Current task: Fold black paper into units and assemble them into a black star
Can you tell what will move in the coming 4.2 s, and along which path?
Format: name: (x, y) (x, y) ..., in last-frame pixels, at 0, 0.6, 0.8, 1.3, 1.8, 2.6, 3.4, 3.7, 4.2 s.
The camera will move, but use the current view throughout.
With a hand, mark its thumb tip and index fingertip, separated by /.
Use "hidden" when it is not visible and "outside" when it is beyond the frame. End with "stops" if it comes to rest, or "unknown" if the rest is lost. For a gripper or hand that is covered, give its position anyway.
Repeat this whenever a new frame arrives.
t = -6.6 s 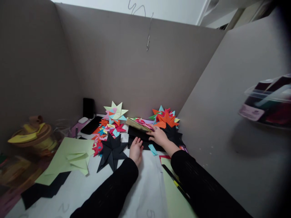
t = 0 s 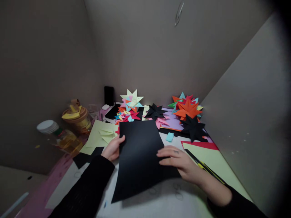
black paper sheet: (141, 156) (149, 139) (149, 142) (146, 144) (146, 145) (146, 147) stops
left hand: (127, 138)/(129, 134) (129, 141)/(130, 131) (132, 140)/(131, 134) (132, 140)/(131, 141) (131, 139)/(128, 136) (130, 140)/(129, 145) (130, 140)/(129, 146) (130, 139)/(128, 143) (130, 139)/(130, 141)
right hand: (166, 161)/(159, 161) (162, 136)/(167, 143) (163, 137)/(169, 143) (162, 138)/(168, 144) (162, 137)/(165, 136) (162, 139)/(165, 144) (162, 139)/(165, 143) (163, 140)/(166, 146) (163, 139)/(167, 146)

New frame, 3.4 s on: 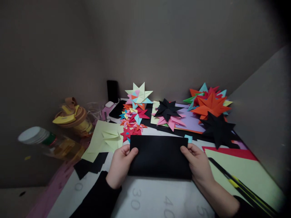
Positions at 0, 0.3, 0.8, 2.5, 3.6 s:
black paper sheet: (160, 157) (157, 156) (157, 156) (153, 163) (153, 164)
left hand: (138, 148)/(137, 154) (138, 146)/(136, 150) (139, 146)/(137, 147) (132, 149)/(123, 156) (134, 155)/(128, 159)
right hand: (180, 147)/(183, 151) (181, 147)/(185, 155) (182, 147)/(187, 156) (176, 149)/(185, 158) (174, 155)/(180, 161)

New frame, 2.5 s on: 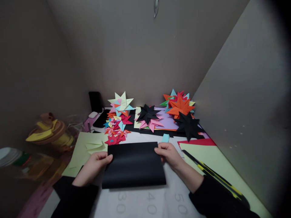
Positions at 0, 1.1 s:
left hand: (114, 155)/(106, 164) (118, 161)/(112, 167)
right hand: (154, 148)/(161, 155) (155, 155)/(160, 159)

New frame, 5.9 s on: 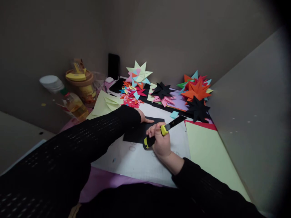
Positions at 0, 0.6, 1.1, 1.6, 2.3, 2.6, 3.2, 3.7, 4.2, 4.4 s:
black paper sheet: hidden hidden (147, 130) (147, 130) (151, 130) (150, 128) (150, 127) (148, 121) stops
yellow and black utility knife: (163, 130) (205, 142) (208, 152) (208, 152) (208, 152) (208, 152) (201, 148) (192, 142) (190, 141) (187, 141)
right hand: (158, 125)/(157, 129) (195, 137)/(198, 132) (150, 165)/(148, 145) (160, 164)/(157, 147) (153, 159)/(144, 145) (168, 158)/(167, 144) (202, 156)/(200, 148) (199, 151)/(191, 140) (197, 150)/(189, 139) (195, 148)/(185, 138)

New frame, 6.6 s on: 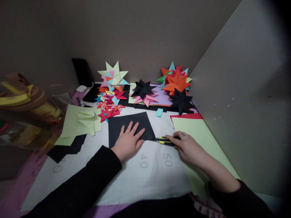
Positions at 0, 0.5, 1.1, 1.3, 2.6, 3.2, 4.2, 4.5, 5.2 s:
yellow and black utility knife: (167, 141) (168, 144) (162, 143) (162, 141) (157, 145) (139, 149) (186, 124) (180, 120) (184, 124)
left hand: (143, 140)/(145, 130) (134, 134)/(143, 129) (133, 130)/(139, 123) stops
right hand: (179, 143)/(167, 136) (171, 148)/(167, 140) (162, 146)/(166, 142) (162, 145)/(165, 140) (158, 149)/(161, 144) (140, 154)/(144, 148) (176, 122)/(180, 121) (174, 120)/(178, 117) (151, 126)/(153, 123)

